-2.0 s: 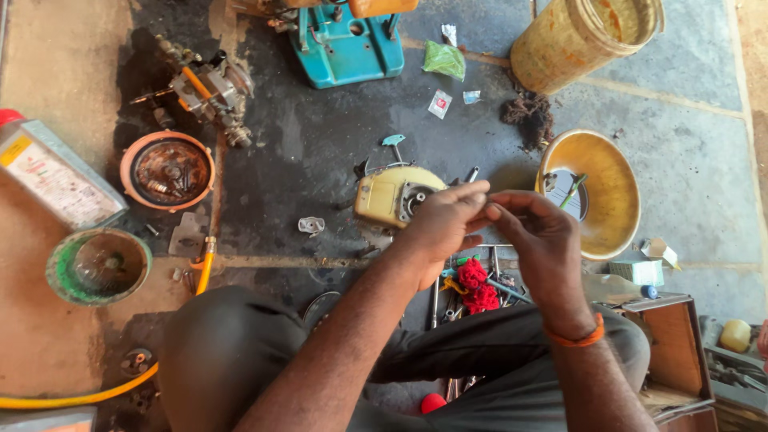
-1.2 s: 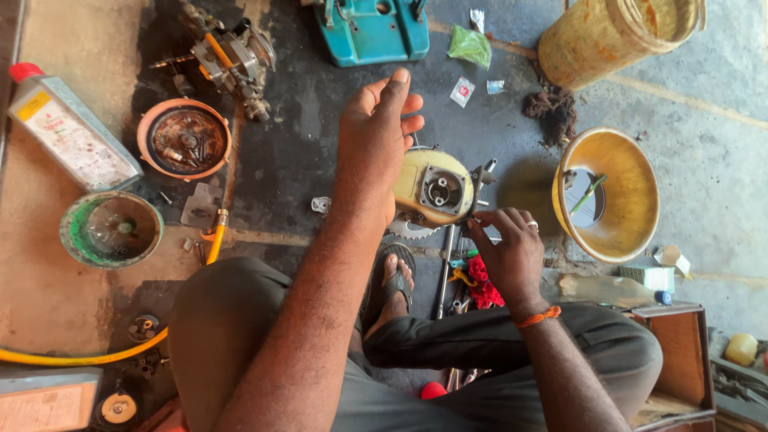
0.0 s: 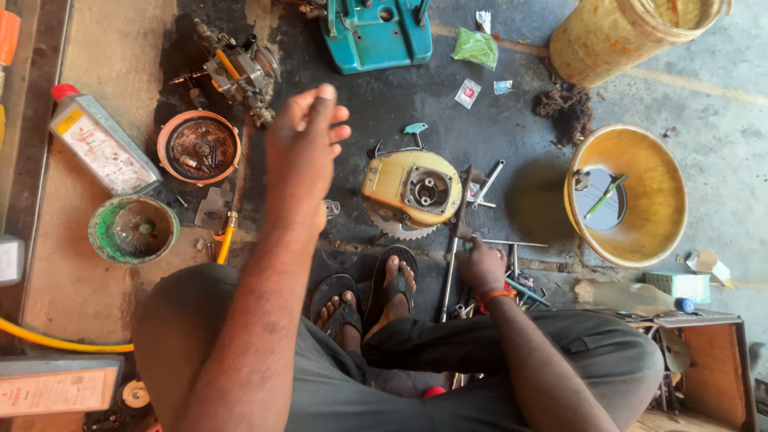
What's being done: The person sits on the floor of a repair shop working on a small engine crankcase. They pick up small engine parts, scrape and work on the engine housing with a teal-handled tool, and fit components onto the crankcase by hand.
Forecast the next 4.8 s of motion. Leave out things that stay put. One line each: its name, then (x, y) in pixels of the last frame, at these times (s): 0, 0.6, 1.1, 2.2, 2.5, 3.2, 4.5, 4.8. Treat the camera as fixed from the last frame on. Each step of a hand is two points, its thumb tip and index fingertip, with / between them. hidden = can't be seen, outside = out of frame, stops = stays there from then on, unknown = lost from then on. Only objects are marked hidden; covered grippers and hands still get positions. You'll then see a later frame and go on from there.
teal T-handle wrench: hidden (511, 202) (497, 191) (490, 198) (483, 196) (489, 200) (461, 201) (467, 199)
left hand: (327, 94)/(334, 95) (488, 222)/(496, 203) (487, 210)/(484, 198) (471, 214)/(473, 206) (466, 219)/(459, 209) (472, 221)/(471, 202) (443, 219)/(447, 203) (444, 219)/(456, 202)
right hand: (458, 247)/(467, 233) (514, 216)/(510, 191) (496, 206)/(493, 183) (493, 211)/(490, 196) (470, 211)/(473, 197) (478, 217)/(476, 203) (451, 214)/(464, 214) (469, 223)/(467, 207)

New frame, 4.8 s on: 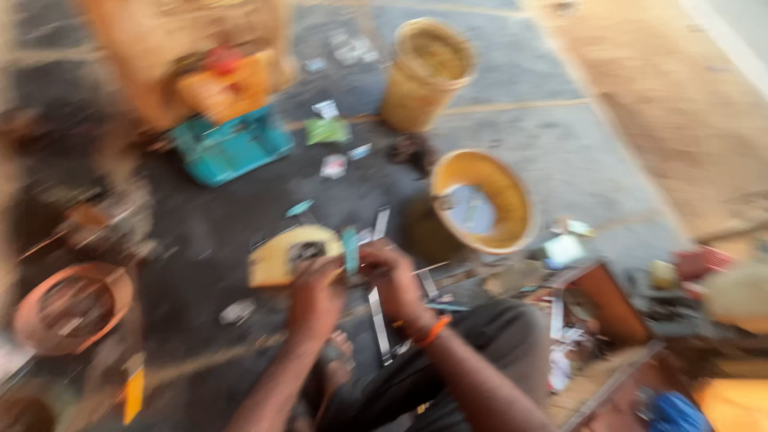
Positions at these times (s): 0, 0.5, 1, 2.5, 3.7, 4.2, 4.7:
teal T-handle wrench: (350, 251) (354, 246) (360, 247) (371, 253) (380, 250) (381, 258) (393, 248)
left hand: (340, 274)/(343, 257) (348, 266)/(341, 261) (353, 267)/(347, 255) (373, 277)/(370, 276) stops
right hand: (360, 269)/(352, 257) (348, 260)/(353, 252) (355, 265)/(350, 253) (365, 254)/(326, 240) (368, 283)/(330, 239) (373, 271)/(338, 248) (358, 241)/(370, 247)

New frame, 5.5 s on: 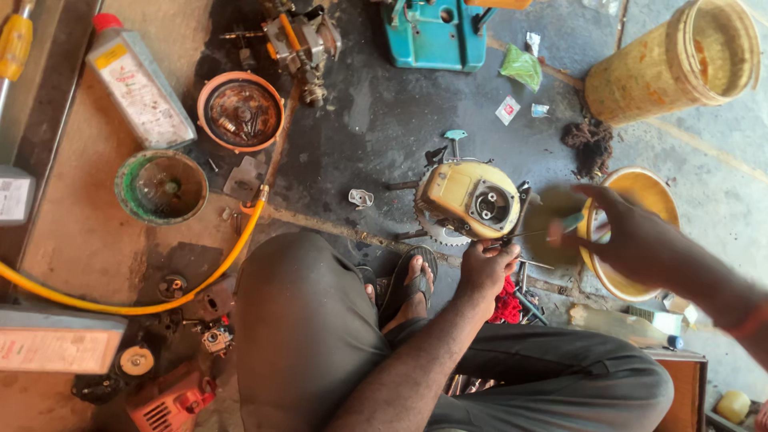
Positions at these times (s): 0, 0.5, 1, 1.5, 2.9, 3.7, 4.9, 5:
teal T-handle wrench: (568, 224) (559, 230) (554, 237) (560, 231) (556, 231) (549, 234) (535, 225) (532, 222)
left hand: (515, 246)/(504, 240) (516, 249)/(502, 242) (516, 249)/(505, 244) (516, 248)/(504, 243) (515, 246)/(509, 241) (512, 261)/(495, 276) (484, 251)/(468, 166) (486, 247)/(466, 162)
right hand: (569, 239)/(573, 185) (559, 235)/(560, 197) (553, 219)/(551, 218) (568, 241)/(559, 195) (557, 250)/(546, 194) (600, 260)/(549, 223) (558, 245)/(546, 232) (550, 239)/(537, 233)

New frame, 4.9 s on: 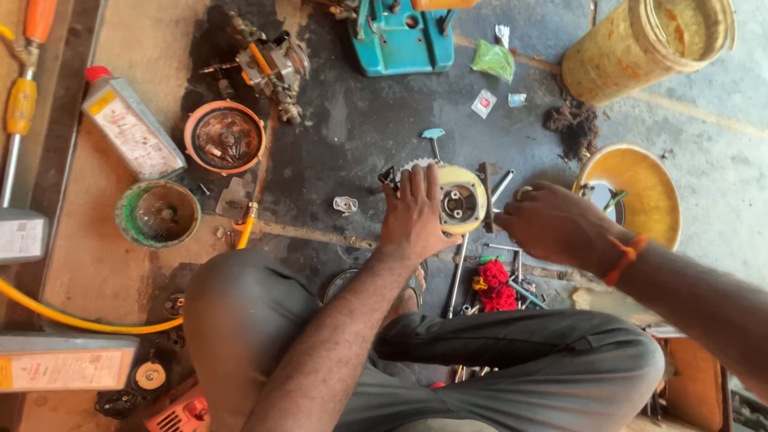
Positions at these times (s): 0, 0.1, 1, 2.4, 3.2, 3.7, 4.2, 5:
teal T-handle wrench: (498, 212) (494, 210) hidden (552, 162) (451, 171) hidden hidden hidden
small engine crankcase with yellow housing: (450, 199) (449, 196) (451, 203) (453, 205) (449, 211) (428, 218) (433, 210) (424, 215)
left hand: (457, 243)/(429, 164) (458, 239)/(427, 160) (475, 229)/(421, 173) (448, 177)/(425, 173) (433, 176)/(434, 167) (441, 166)/(433, 157) (438, 159)/(430, 147) (432, 162)/(430, 143)
right hand: (521, 229)/(509, 218) (512, 224)/(501, 220) (514, 189)/(518, 192) (540, 170)/(541, 163) (471, 188)/(466, 171) (401, 165)/(419, 168) (410, 150)/(449, 98) (413, 159)/(414, 136)

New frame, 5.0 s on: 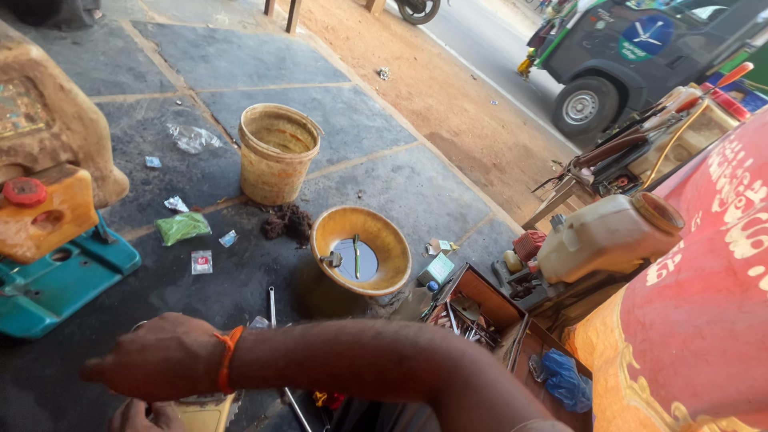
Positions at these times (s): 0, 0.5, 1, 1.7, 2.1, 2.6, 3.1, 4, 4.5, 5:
teal T-handle wrench: hidden (131, 371) (128, 373) (125, 375) (133, 374) (127, 379) (138, 373) (156, 351) (145, 375) (155, 384)
small engine crankcase with yellow housing: (198, 414) (200, 384) (210, 363) (213, 365) (202, 386) (207, 391) (205, 395) (208, 395) (204, 397) (212, 393)
left hand: (163, 366)/(147, 354) (167, 352)/(157, 347) (179, 349)/(171, 346) (162, 353)/(156, 352) (135, 368)/(131, 368) (150, 389)/(141, 382) (150, 388)/(144, 384) (162, 381)/(147, 387) (175, 367)/(157, 388) (182, 370)/(153, 396)
right hand: (121, 394)/(107, 374) (160, 332)/(178, 340) (143, 387)/(131, 371) (141, 402)/(130, 390) (143, 393)/(152, 388) (138, 401)/(136, 394) (126, 413)/(144, 374) (138, 392)/(110, 317) (164, 409)/(43, 396) (158, 390)/(91, 376)

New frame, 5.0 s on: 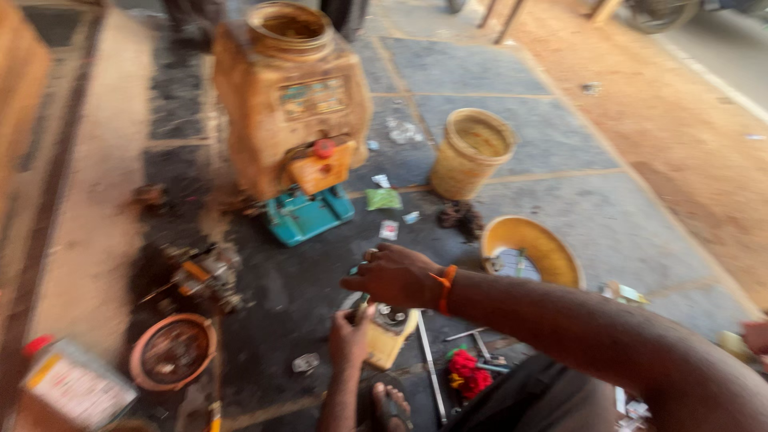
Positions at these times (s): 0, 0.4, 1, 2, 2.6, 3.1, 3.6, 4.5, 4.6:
teal T-handle wrench: (361, 302) (362, 298) (363, 295) (360, 295) (369, 287) (370, 288) (374, 299) stops
right hand: (369, 305)/(337, 277) (367, 300)/(343, 270) (341, 281)/(350, 262) (357, 297)/(334, 266) (357, 279)/(358, 264) (357, 307)/(343, 263) (356, 311)/(331, 278) (360, 286)/(359, 266) (353, 287)/(360, 269)

